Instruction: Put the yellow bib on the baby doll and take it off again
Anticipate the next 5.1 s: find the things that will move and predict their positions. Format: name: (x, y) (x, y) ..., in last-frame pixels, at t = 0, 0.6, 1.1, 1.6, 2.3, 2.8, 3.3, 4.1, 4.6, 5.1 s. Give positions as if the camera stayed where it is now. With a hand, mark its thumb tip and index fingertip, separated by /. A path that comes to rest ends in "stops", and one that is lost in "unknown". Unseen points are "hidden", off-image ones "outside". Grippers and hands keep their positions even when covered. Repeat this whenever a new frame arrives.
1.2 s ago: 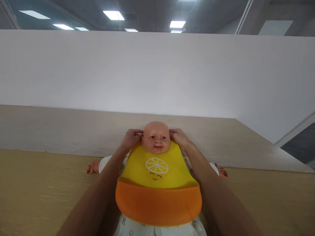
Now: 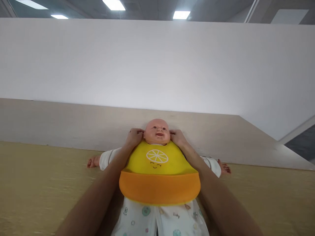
yellow bib with orange pocket: (158, 169) (156, 165) (153, 160) stops
baby doll in white pajamas: (158, 193) (154, 184) stops
left hand: (142, 135)/(147, 134) (141, 144)/(143, 135) (141, 140)/(140, 136) (142, 139)/(141, 139) (113, 157)/(115, 155) (107, 191)/(116, 175) (116, 233)/(115, 221) outside unknown
right hand: (169, 136)/(166, 138) (176, 148)/(173, 137) (175, 147)/(174, 139) (176, 144)/(175, 140) (203, 163)/(200, 164) (209, 204)/(198, 183) (198, 232)/(195, 212) outside/(202, 220) (204, 235)/(201, 217) (202, 232)/(199, 217)

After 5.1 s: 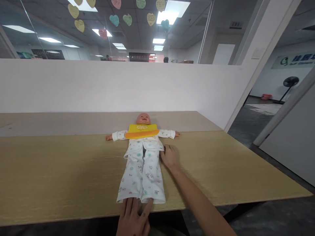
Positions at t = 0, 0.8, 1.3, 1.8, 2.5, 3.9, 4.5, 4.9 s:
left hand: (142, 217)/(153, 200) (148, 212)/(150, 199) (153, 211)/(154, 194) (136, 208)/(140, 199) (127, 156)/(127, 157) (124, 155)/(125, 155) (125, 158)/(123, 153) (117, 139)/(119, 134)
right hand: (162, 150)/(163, 149) (162, 152)/(164, 149) (163, 151)/(164, 149) (164, 152)/(164, 148) (163, 153)/(164, 148) (149, 137)/(146, 134) (160, 136)/(159, 133) (168, 138)/(165, 134)

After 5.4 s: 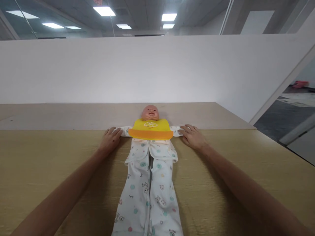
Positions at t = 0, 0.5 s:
left hand: (118, 138)/(124, 134) (132, 117)/(134, 118)
right hand: (183, 137)/(178, 133) (169, 111)/(166, 115)

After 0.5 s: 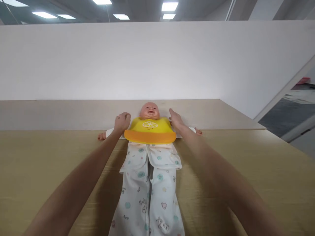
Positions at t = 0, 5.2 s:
yellow bib with orange pocket: (150, 130) outside
baby doll in white pajamas: (150, 152) outside
left hand: (129, 116)/(131, 117) (137, 200)/(137, 179)
right hand: (170, 110)/(167, 113) (160, 162)/(157, 160)

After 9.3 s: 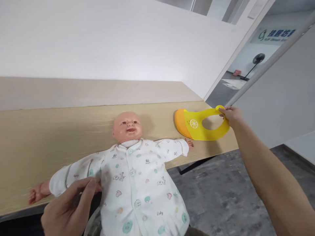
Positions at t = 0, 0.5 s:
right hand: (217, 110)/(224, 109) (225, 124)/(228, 123)

